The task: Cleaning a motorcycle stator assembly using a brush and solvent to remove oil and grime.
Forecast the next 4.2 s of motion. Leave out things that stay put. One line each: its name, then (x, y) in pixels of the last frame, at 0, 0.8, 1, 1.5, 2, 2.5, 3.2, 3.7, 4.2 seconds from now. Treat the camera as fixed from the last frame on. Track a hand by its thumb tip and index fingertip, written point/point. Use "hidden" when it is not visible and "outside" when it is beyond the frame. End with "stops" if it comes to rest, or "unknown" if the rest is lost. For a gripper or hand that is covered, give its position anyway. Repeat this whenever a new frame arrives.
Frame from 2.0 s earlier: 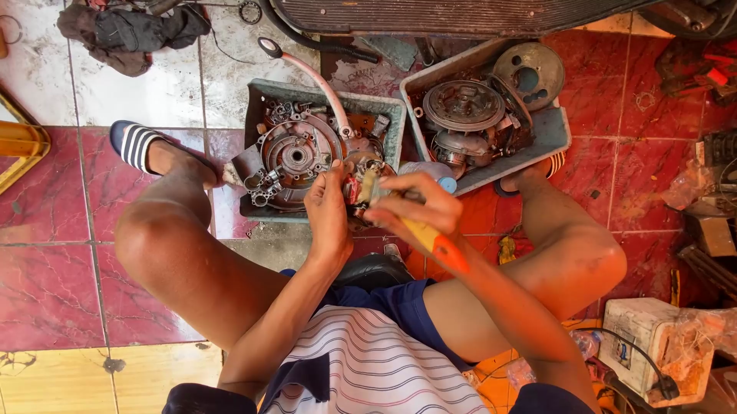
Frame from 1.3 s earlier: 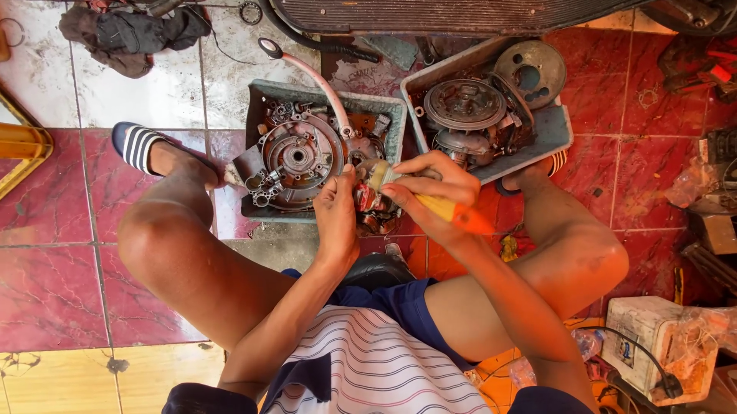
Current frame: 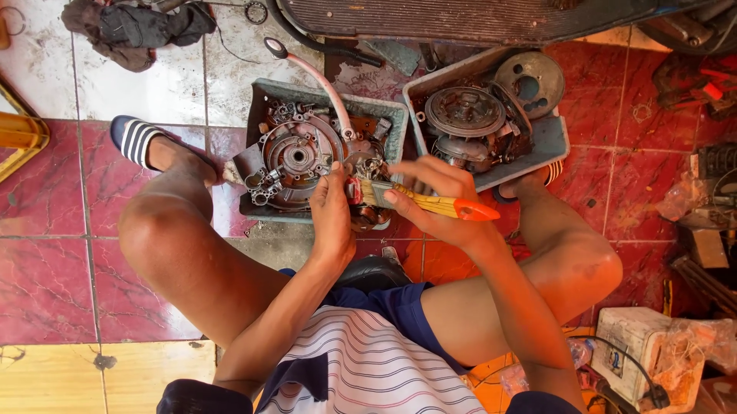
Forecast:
yellow paintbrush with orange tip: (426, 202) (409, 210) (409, 210) (406, 220) (404, 225) (418, 199) (423, 201) stops
left hand: (338, 159)/(352, 174) (339, 176)/(345, 181) (344, 181)/(349, 188) (343, 176)/(350, 187) (337, 169)/(347, 181) (342, 173)/(349, 187) (342, 173)/(352, 184) (333, 173)/(339, 173) (329, 174)/(319, 179)
right hand: (389, 192)/(387, 167) (375, 184)/(374, 203) (379, 187)/(384, 213) (372, 202)/(383, 223) (373, 205)/(377, 217) (385, 180)/(390, 214) (399, 167)/(396, 194) (392, 179)/(391, 201) (395, 178)/(400, 208)

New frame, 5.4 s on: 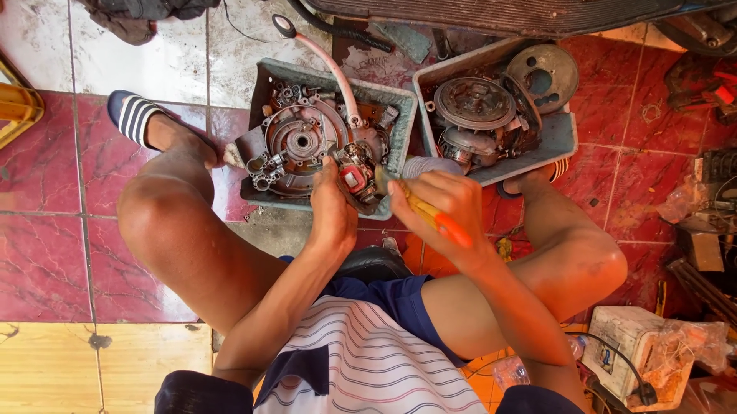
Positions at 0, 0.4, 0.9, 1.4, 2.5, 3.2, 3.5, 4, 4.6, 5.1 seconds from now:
round stator assembly with copper coils: (355, 178) (361, 176) (382, 179) (386, 181) (317, 191) (329, 197) (329, 169) (328, 163) (343, 163) (358, 164)
yellow paintbrush with orange tip: (423, 208) (415, 220) (433, 199) (437, 193) (371, 187) (362, 186) (354, 155) (349, 154) (369, 168) (374, 172)
left hand: (332, 147)/(317, 164) (337, 156)/(322, 162) (361, 169)/(370, 178) (367, 170)/(349, 173) (280, 173)/(299, 169) (313, 197)/(315, 196) (318, 173)/(316, 172) (318, 174)/(316, 172) (327, 173)/(328, 169) (340, 170)/(340, 166)
right hand: (393, 185)/(402, 200) (384, 202)/(383, 199) (398, 189)/(404, 216) (406, 178)/(406, 202) (347, 180)/(345, 181) (351, 198)/(356, 207) (355, 165)/(356, 163) (352, 166)/(354, 158) (368, 170)/(367, 159) (374, 180)/(379, 168)

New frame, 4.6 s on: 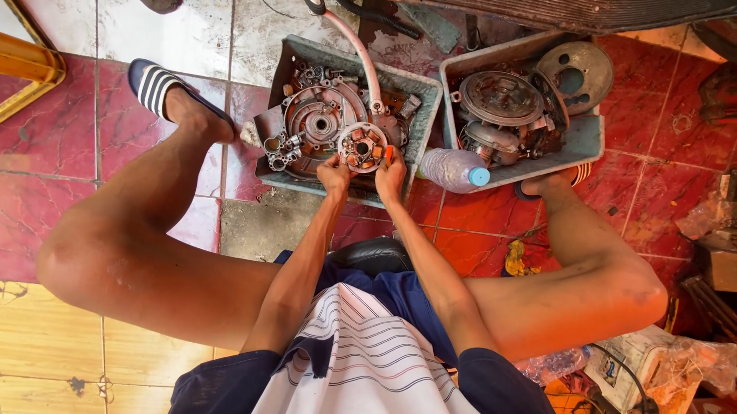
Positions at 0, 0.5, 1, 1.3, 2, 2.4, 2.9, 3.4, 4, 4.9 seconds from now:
round stator assembly with copper coils: (363, 147) (377, 149) (378, 151) (378, 150) (380, 147) (381, 139) stops
yellow paintbrush with orange tip: (388, 155) (392, 160) (403, 162) (406, 162) (408, 158) (406, 151) (400, 152) (409, 161) (360, 162) (337, 152)
left hand: (345, 157)/(345, 153) (357, 155)/(358, 151) (360, 159)/(362, 157) (358, 160)/(362, 156) (361, 157)/(364, 153) (365, 150)/(364, 147) (367, 149)/(364, 146) (356, 146)/(354, 144) (342, 140)/(349, 143) (402, 153)/(394, 133)
right hand: (387, 156)/(387, 146) (392, 168)/(398, 156) (396, 164)/(400, 156) (397, 163)/(405, 144) (399, 159)/(406, 136) (397, 151)/(401, 142) (393, 154)/(402, 149) (400, 142)/(396, 142) (354, 173)/(354, 148) (501, 144)/(499, 145)

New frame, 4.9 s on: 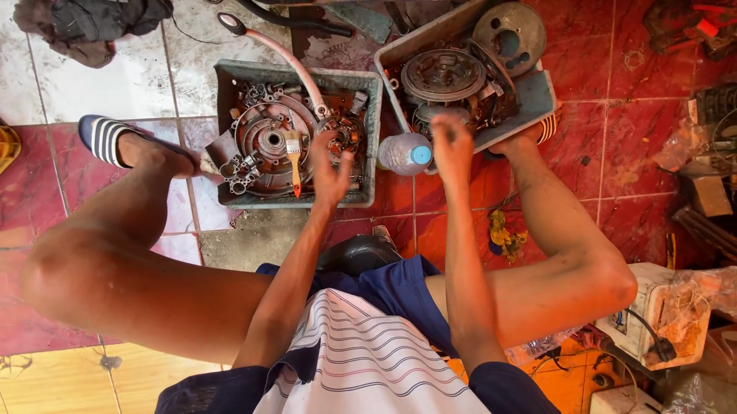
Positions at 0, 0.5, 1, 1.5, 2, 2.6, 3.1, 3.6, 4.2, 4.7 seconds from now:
plastic solvent bottle with blue cap: (403, 153) (399, 176) (373, 168) (419, 150) (433, 148) (429, 146) (435, 148) (444, 147) (452, 149) (444, 147)
left hand: (349, 149)/(336, 131) (426, 196)/(400, 162) (360, 176)/(335, 144) (342, 150)/(353, 148) (357, 155)/(376, 161) (350, 166)/(367, 164) (362, 169)/(379, 172) (366, 166)/(384, 169) (374, 159)/(391, 155) (359, 153)/(373, 141)
right hand: (434, 119)/(435, 120) (406, 151)/(397, 160) (398, 159)/(385, 172) (426, 154)/(441, 155) (420, 146)/(461, 140) (421, 144)/(461, 134) (415, 147)/(466, 133) (424, 147)/(477, 138) (433, 146)/(485, 143) (430, 144)/(485, 146)

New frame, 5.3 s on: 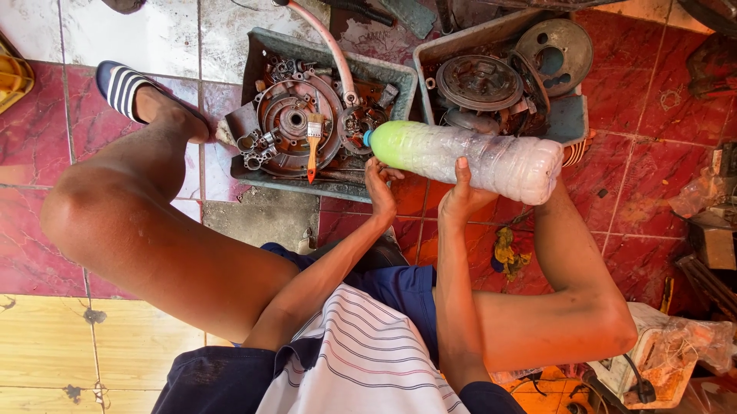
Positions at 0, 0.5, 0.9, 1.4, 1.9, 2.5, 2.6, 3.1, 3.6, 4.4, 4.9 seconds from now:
round stator assembly with copper coils: (360, 129) (360, 129) (360, 129) (360, 129) (360, 129) (360, 129) (360, 129) (360, 129) (360, 129) (348, 133) (332, 140)
yellow paintbrush with orange tip: (313, 146) (313, 146) (313, 146) (313, 146) (313, 146) (317, 136) (316, 138) (346, 151) (380, 116) (381, 124) (367, 133)
plastic solvent bottle with blue cap: (465, 158) (465, 159) (482, 174) (441, 185) (429, 181) (416, 179) stops
left hand: (372, 164)/(385, 153) (375, 165)/(393, 161) (404, 155)/(405, 154) (462, 206)/(435, 160) (437, 213)/(427, 164) (319, 156)/(311, 151) (320, 157)/(313, 151) (344, 172)/(341, 165) (339, 134)/(338, 128) (330, 136)/(330, 131) (302, 98)/(327, 109)
right hand: (458, 152)/(508, 155) (452, 158)/(503, 159) (493, 169)/(514, 177) (471, 184)/(450, 187) (460, 169)/(447, 170) (336, 183)/(338, 152) (334, 188)/(331, 154) (345, 172)/(338, 146) (365, 117)/(376, 112) (364, 119)/(376, 119) (356, 116)/(367, 125)

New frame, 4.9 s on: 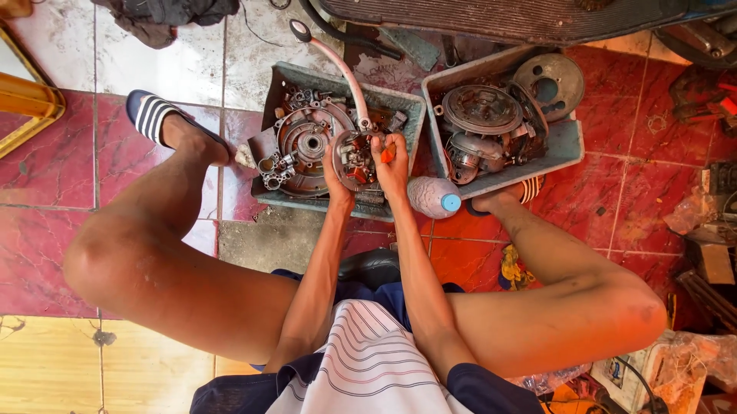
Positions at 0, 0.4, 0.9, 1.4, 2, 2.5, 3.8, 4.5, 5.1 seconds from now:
round stator assembly with copper coils: (358, 160) (340, 168) (350, 137) (338, 127) (332, 127) (330, 127) (353, 143) (371, 158) (372, 162)
yellow paintbrush with orange tip: (387, 154) (378, 155) (483, 96) (477, 144) (431, 175) (446, 155) (406, 152) (417, 141) (420, 138)
left hand: (331, 122)/(346, 133) (301, 159)/(337, 133) (307, 112)/(381, 89) (299, 135)/(334, 92) (296, 138)/(375, 87) (296, 139)/(369, 89) (324, 139)/(371, 105) (358, 151)/(371, 159) (361, 144)/(383, 146)
right hand: (376, 139)/(386, 147) (351, 143)/(361, 138) (446, 57)/(377, 37) (422, 144)/(411, 129) (395, 169)/(381, 169) (410, 140)/(394, 151) (377, 155)/(358, 151) (390, 142)/(381, 151) (389, 132)/(373, 141)

